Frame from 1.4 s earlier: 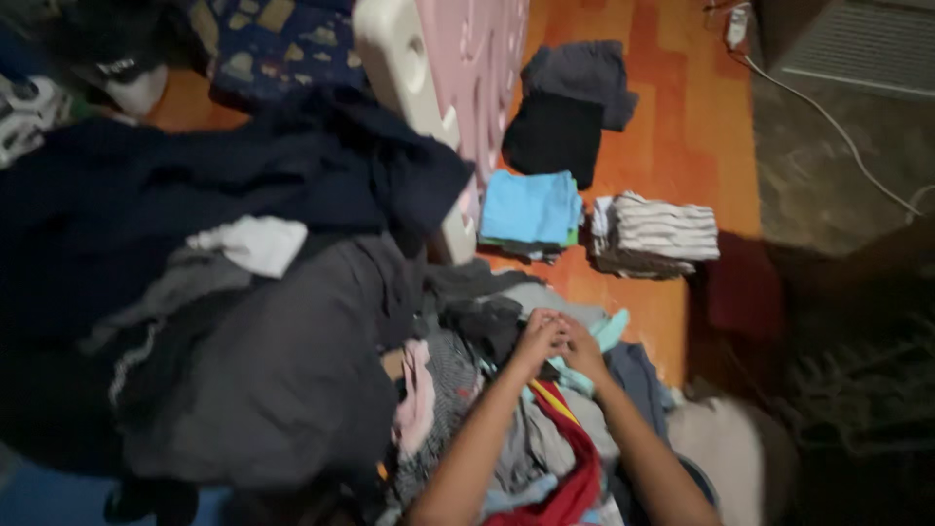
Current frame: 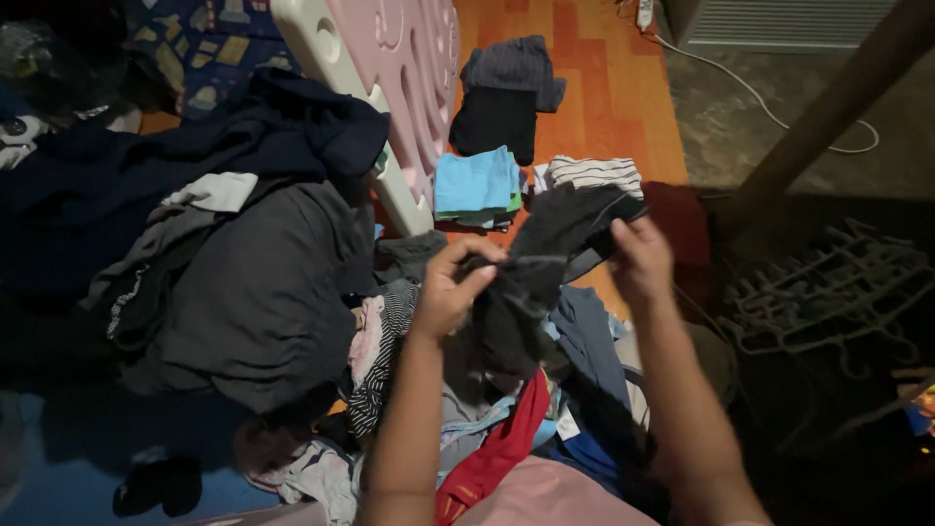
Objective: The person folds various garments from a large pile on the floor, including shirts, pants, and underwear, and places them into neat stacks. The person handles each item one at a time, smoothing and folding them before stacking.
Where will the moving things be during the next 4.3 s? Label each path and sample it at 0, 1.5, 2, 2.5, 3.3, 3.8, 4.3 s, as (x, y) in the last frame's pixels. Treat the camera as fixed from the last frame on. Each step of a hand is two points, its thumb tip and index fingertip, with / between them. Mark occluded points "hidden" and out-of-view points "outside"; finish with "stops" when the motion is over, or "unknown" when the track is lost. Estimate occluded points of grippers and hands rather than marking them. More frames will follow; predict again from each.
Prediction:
dark gray underwear: (538, 270) (558, 250) (547, 247) (533, 292) (549, 280) (590, 298) (609, 271)
left hand: (490, 269)/(490, 260) (495, 250)/(487, 242) (451, 190)/(429, 199) (512, 253)/(516, 192) (541, 264)/(535, 247) (564, 325)/(561, 307) (528, 325)/(529, 308)
right hand: (617, 226)/(609, 207) (652, 186)/(685, 186) (645, 261)/(622, 236) (575, 279)/(560, 251) (586, 229)/(597, 200) (578, 218)/(596, 211) (647, 227)/(638, 207)

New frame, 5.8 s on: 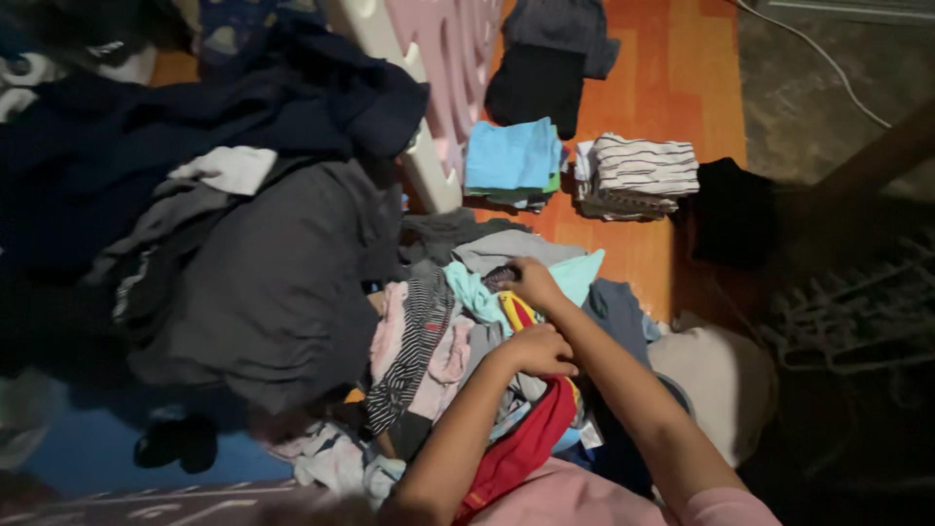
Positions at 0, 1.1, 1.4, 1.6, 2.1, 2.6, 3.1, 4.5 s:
maroon striped underwear: (501, 278) (606, 351) (660, 289) (680, 297) (601, 283) (565, 250) (611, 289) (639, 254)
left hand: (575, 376)/(567, 367) (549, 303)/(547, 289) (605, 362)/(600, 299) (567, 302)/(571, 261) (588, 286)/(599, 197) (431, 169)/(422, 166) (538, 296)/(492, 246) (502, 194)/(483, 203)
right hand: (507, 278)/(509, 266) (680, 200)/(661, 202) (724, 195)/(724, 153) (809, 152)/(810, 103) (576, 307)/(610, 209) (712, 229)/(720, 183) (698, 199)/(708, 169) (815, 189)/(781, 175)

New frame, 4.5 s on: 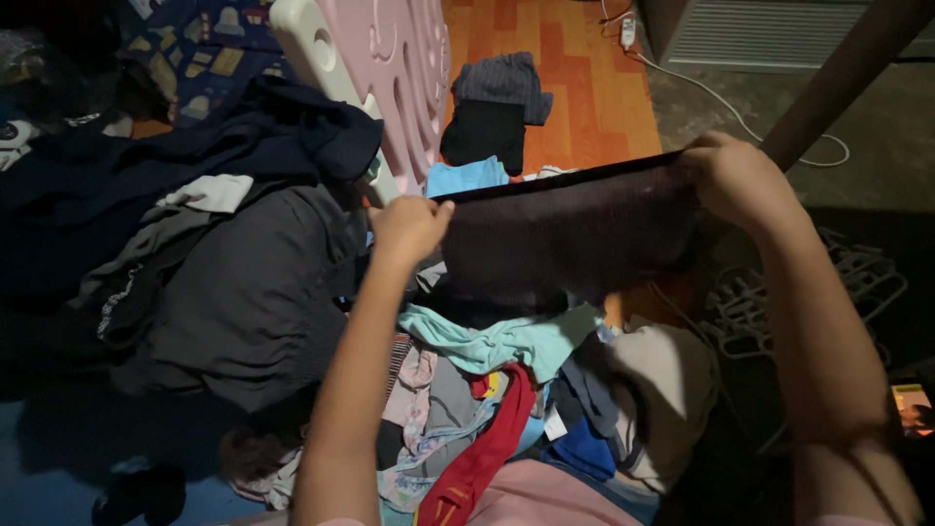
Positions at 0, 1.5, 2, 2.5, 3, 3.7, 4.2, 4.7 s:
maroon striped underwear: (562, 234) (549, 273) (538, 295) (600, 262) (505, 263) (545, 296) (660, 233) (658, 220)
left hand: (452, 203)/(437, 214) (559, 261)/(528, 192) (576, 262)/(554, 246) (511, 247)/(512, 247) (510, 271)/(542, 265) (494, 263)/(541, 262) (472, 285)/(497, 281) (477, 289)/(498, 286)
right hand: (701, 176)/(674, 168) (607, 242)/(596, 228) (563, 289)/(563, 230) (614, 197)/(609, 197) (499, 283)/(496, 272) (569, 275)/(585, 242) (666, 227)/(669, 191) (645, 244)/(645, 215)

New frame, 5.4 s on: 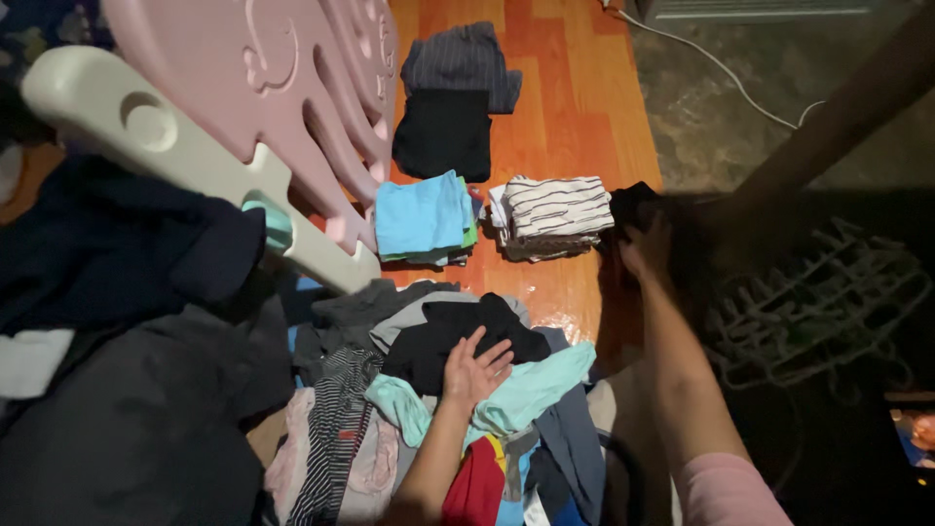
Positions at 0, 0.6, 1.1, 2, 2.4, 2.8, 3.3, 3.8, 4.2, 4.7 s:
maroon striped underwear: (646, 226) (657, 256) stops
black and white striped underwear: (336, 431) (336, 431) (336, 431) (400, 433) (478, 396) (500, 339) (473, 402) (472, 322) (489, 340) (495, 324)
left hand: (461, 339)/(482, 328) (467, 337)/(485, 327) (500, 336)/(514, 322) (341, 469)/(333, 449) (377, 422)/(378, 392) (294, 382)/(300, 385) (392, 342)/(413, 303) (306, 294)/(300, 271) (300, 298)/(327, 300) (339, 334)/(367, 306)
right hand: (615, 238)/(624, 215) (600, 257)/(611, 218) (573, 319)/(576, 300) (410, 455)/(398, 403) (567, 375)/(529, 349) (653, 314)/(634, 276) (544, 414)/(534, 367) (549, 418)/(543, 359) (632, 342)/(626, 316) (596, 371)/(595, 324)

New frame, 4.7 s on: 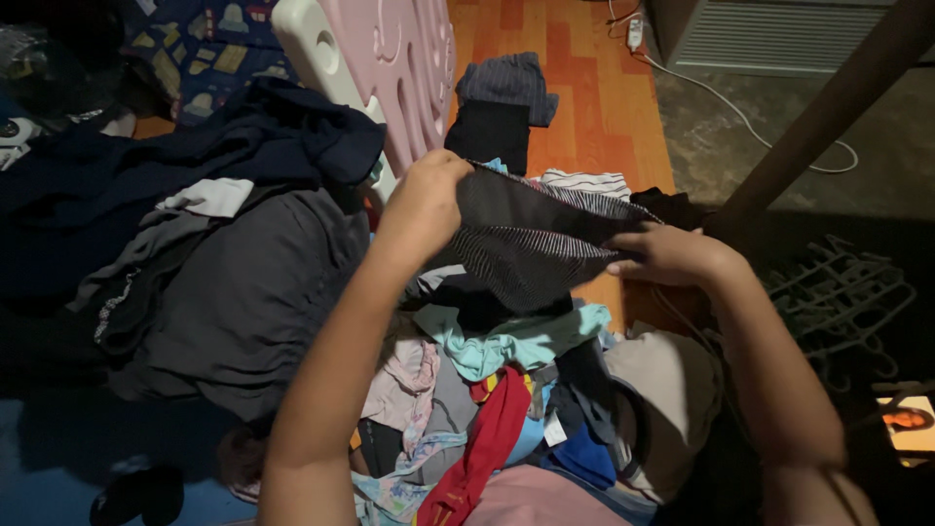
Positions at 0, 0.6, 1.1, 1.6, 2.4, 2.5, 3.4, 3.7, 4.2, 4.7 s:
black and white striped underwear: (538, 238) (506, 251) (515, 240) (494, 262) (577, 279) (570, 274) (566, 308) (594, 300) (558, 220) (518, 281)
left hand: (447, 189)/(468, 172) (404, 158)/(383, 149) (388, 168)/(392, 150) (442, 171)/(415, 144) (514, 273)/(545, 230) (512, 256)/(535, 209) (538, 288)/(547, 239) (532, 302)/(541, 279) (484, 246)/(529, 241) (461, 260)/(505, 240)
right hand: (615, 272)/(615, 246) (617, 287)/(628, 274) (657, 237)/(645, 223) (586, 338)/(600, 328) (622, 231)/(631, 214) (634, 227)/(646, 213) (571, 277)/(574, 261) (596, 238)/(592, 235) (550, 243)/(548, 244) (525, 254)/(524, 244)

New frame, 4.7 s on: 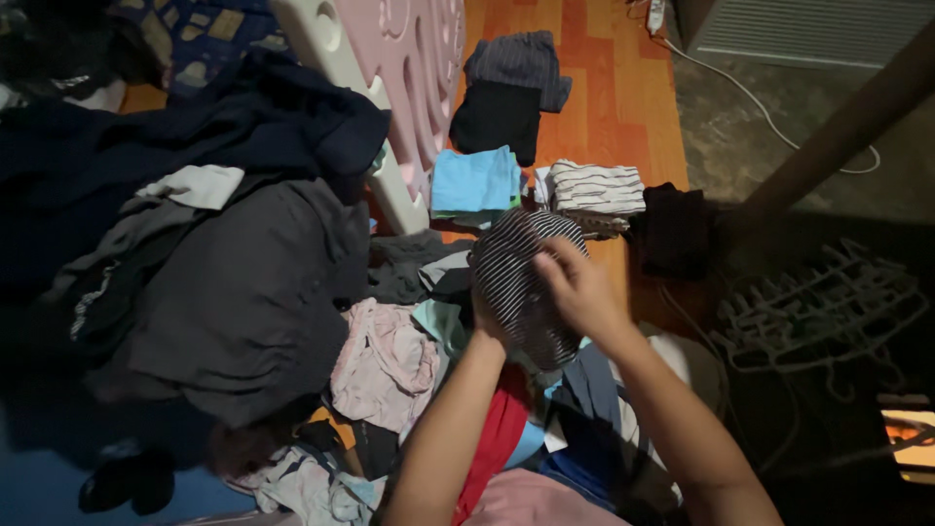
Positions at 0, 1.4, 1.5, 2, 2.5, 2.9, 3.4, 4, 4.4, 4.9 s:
black and white striped underwear: (526, 285) (680, 234) stops
black underwear: (484, 296) (484, 296) (484, 296) (484, 296) (506, 282) (529, 279) (583, 292) (556, 199) (560, 254) (532, 236)
left hand: (467, 258)/(514, 239) (503, 290)/(521, 287) (505, 291)/(523, 287) (529, 291)/(539, 286) (504, 293)/(503, 283) (481, 242)/(471, 236) (550, 291)/(552, 248) (449, 182)/(465, 166) (440, 163)/(453, 183) (419, 160)/(406, 150)
right hand: (537, 259)/(536, 247) (700, 215)/(739, 200) (666, 236)/(684, 224) (634, 267)/(651, 239) (545, 312)/(550, 280) (596, 236)/(590, 232) (609, 212)/(609, 196) (696, 173)/(685, 157) (750, 181)/(729, 176) (667, 244)/(691, 219)

